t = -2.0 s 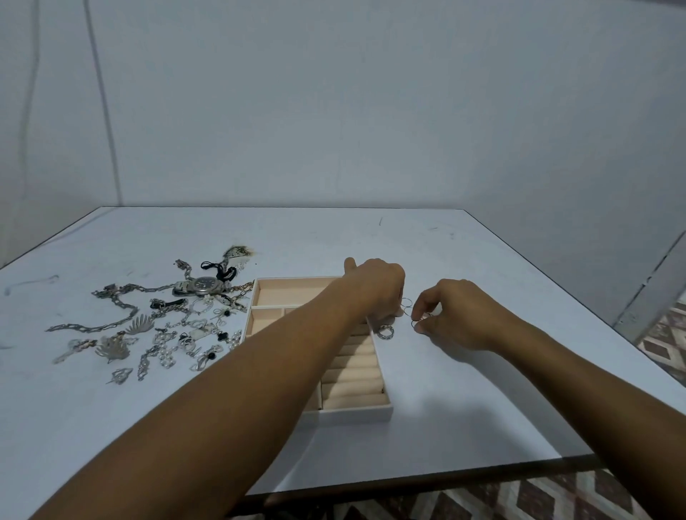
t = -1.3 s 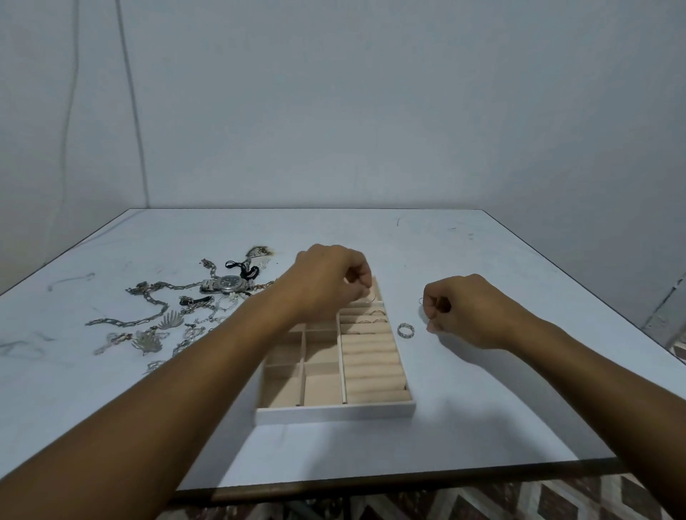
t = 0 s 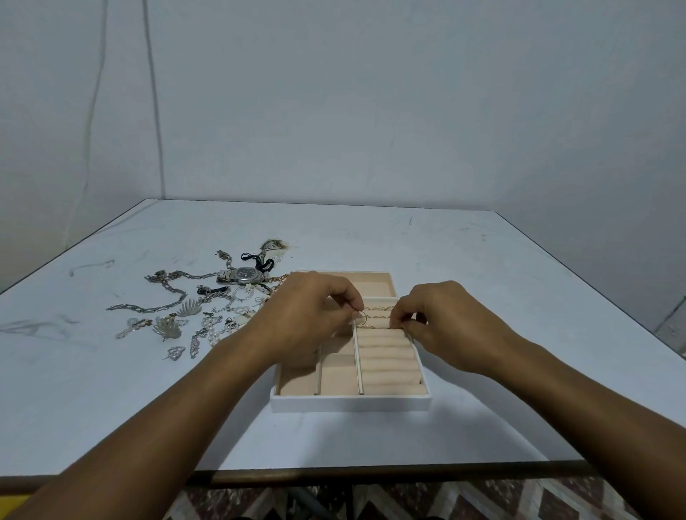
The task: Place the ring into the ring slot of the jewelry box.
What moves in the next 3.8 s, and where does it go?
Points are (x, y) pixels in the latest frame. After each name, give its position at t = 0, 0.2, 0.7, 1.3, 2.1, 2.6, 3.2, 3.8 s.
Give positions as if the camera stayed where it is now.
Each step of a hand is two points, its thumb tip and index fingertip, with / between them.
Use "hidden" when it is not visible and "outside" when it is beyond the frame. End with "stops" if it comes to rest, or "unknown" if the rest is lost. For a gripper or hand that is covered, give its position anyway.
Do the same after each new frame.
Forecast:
thin silver ring: (359, 319) (360, 321) (363, 326) (366, 332) (367, 332) hidden hidden hidden
thin silver ring: (474, 299) (474, 299) (474, 299) (474, 299) (474, 299) (474, 299) (474, 299) (489, 296)
left hand: (357, 308)/(364, 311) (360, 311)/(365, 312) (360, 313)/(367, 318) (367, 326)/(370, 324) (351, 336)/(373, 335) (392, 302)/(403, 299) (449, 306)/(452, 298) (444, 304)/(442, 300)
right hand: (401, 317)/(387, 321) (401, 318)/(385, 322) (407, 312)/(389, 316) (434, 311)/(417, 315) (438, 314)/(422, 321) (476, 294)/(470, 288) (474, 299)/(463, 296) (466, 302)/(470, 298)

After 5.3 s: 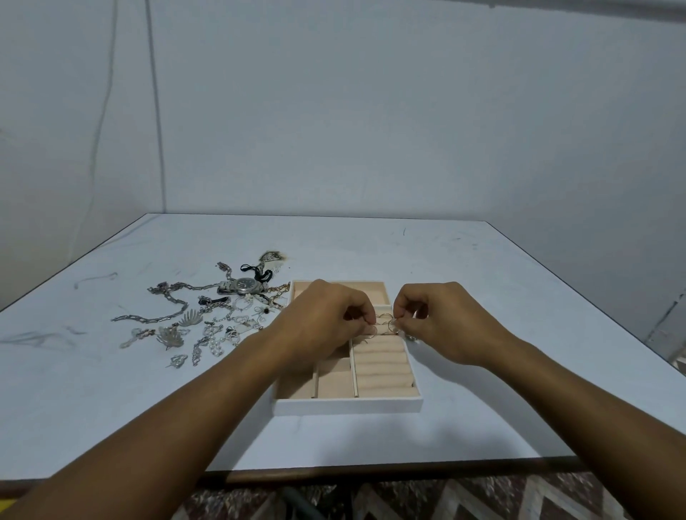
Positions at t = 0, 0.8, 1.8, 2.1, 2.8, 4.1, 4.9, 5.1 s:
thin silver ring: (394, 326) (394, 331) (393, 339) (393, 340) hidden (393, 340) stops
thick silver band ring: (411, 336) hidden hidden hidden hidden (364, 307) (347, 329) (346, 333)
ornate silver ring: (467, 327) (467, 327) (467, 327) (467, 327) (467, 327) (466, 322) (418, 311) (412, 316)
left hand: (374, 326)/(376, 325) (376, 331)/(384, 329) (352, 323)/(366, 320) (358, 320)/(371, 316) (427, 333)/(417, 328) (364, 289)/(376, 296) (348, 324)/(359, 313) (344, 322)/(357, 316)
right hand: (398, 321)/(400, 324) (401, 325)/(400, 329) (398, 333)/(389, 335) (411, 333)/(386, 333) (472, 322)/(465, 320) (473, 325)/(464, 327) (416, 312)/(400, 313) (408, 322)/(398, 316)

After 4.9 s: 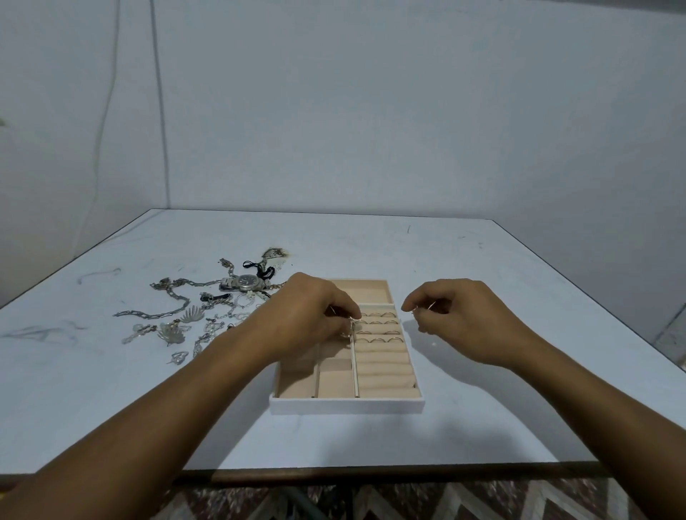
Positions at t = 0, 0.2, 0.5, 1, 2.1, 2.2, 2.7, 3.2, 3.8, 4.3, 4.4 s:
thick silver band ring: (348, 328) (347, 331) (352, 337) (362, 335) (367, 344) (368, 344) (367, 347) stops
ornate silver ring: (421, 311) (415, 315) (410, 317) (411, 308) (409, 330) (408, 328) (408, 321) (404, 328) stops
left hand: (350, 323)/(361, 311) (346, 320)/(359, 315) (350, 328)/(360, 327) (367, 333)/(368, 325) (375, 340)/(377, 334) (375, 340)/(377, 334) (373, 345)/(373, 339) (371, 351)/(374, 340) (370, 347)/(372, 340) stops
right hand: (419, 312)/(403, 312) (411, 322)/(401, 316) (412, 323)/(404, 318) (412, 308)/(403, 306) (406, 323)/(404, 321) (404, 322)/(402, 321) (411, 313)/(405, 313) (407, 319)/(401, 320) stops

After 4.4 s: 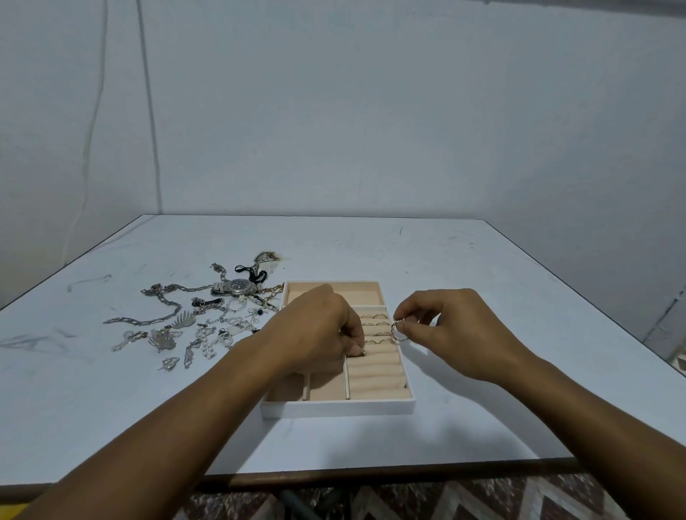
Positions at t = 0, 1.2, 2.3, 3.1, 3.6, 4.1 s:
ornate silver ring: (400, 331) (386, 346) stops
left hand: (362, 343)/(364, 340) (358, 321)/(356, 326) (393, 303)/(394, 308) (424, 299)/(428, 297) (421, 297)/(419, 296) (418, 309)/(417, 303)
right hand: (401, 321)/(394, 322) (388, 342)/(380, 339) (423, 340)/(395, 323) (471, 319)/(469, 320) (473, 321)/(479, 323) (473, 319)/(481, 323)

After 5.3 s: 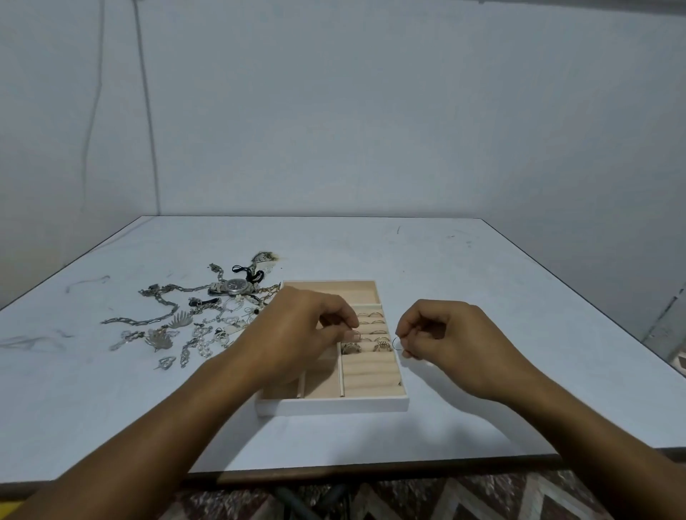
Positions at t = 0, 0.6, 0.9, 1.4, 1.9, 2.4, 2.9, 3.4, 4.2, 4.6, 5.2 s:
thin silver ring: (355, 336) (358, 357) (356, 359) stops
thin silver ring: (399, 344) (394, 354) (392, 355) (391, 356) (386, 356) (384, 357) (385, 359) (385, 360) hidden hidden hidden
left hand: (355, 331)/(358, 326) (359, 351)/(361, 348) (358, 352)/(365, 348) (347, 356)/(364, 357) (343, 349)/(360, 343) (341, 326)/(356, 314) (349, 321)/(361, 311) (379, 306)/(394, 299) (434, 316)/(437, 309) (433, 318)/(432, 308) (440, 315)/(442, 307)
right hand: (411, 336)/(400, 340) (404, 347)/(395, 352) (400, 348)/(391, 352) (399, 348)/(390, 351) (395, 350)/(385, 356) (390, 349)/(378, 355) (391, 353)/(372, 351) (392, 357)/(372, 357) (441, 316)/(447, 320) (444, 314)/(448, 322) (448, 320)/(456, 321)

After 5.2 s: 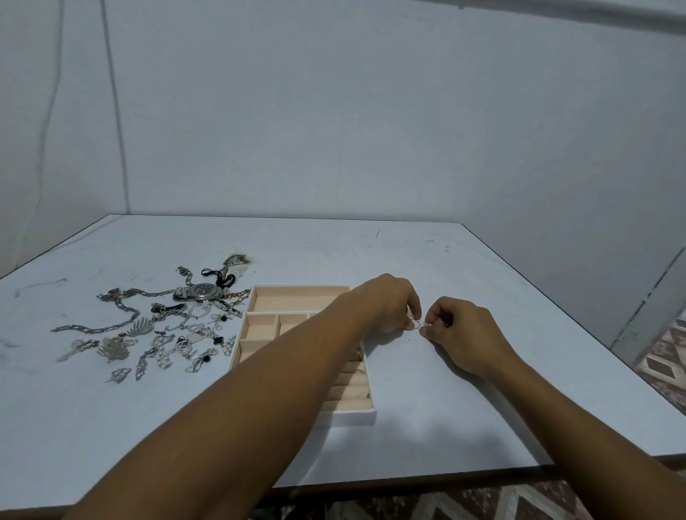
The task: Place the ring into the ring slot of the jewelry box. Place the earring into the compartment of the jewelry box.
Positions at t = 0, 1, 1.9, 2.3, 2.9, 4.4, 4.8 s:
thin silver ring: (414, 323) (373, 317) (309, 387) (306, 388) (309, 388) hidden hidden
thin silver ring: (424, 326) (415, 340) (348, 373) (349, 375) (346, 377) hidden hidden
left hand: (414, 322)/(417, 314) (370, 305)/(382, 306) (327, 372)/(333, 370) (310, 378)/(338, 375) (298, 382)/(336, 377) (211, 349)/(238, 340) (132, 337)/(160, 330)
right hand: (422, 327)/(430, 329) (424, 336)/(421, 341) (367, 363)/(360, 369) (368, 365)/(361, 371) (362, 369)/(356, 373) (304, 352)/(291, 351) (232, 309)/(221, 312)

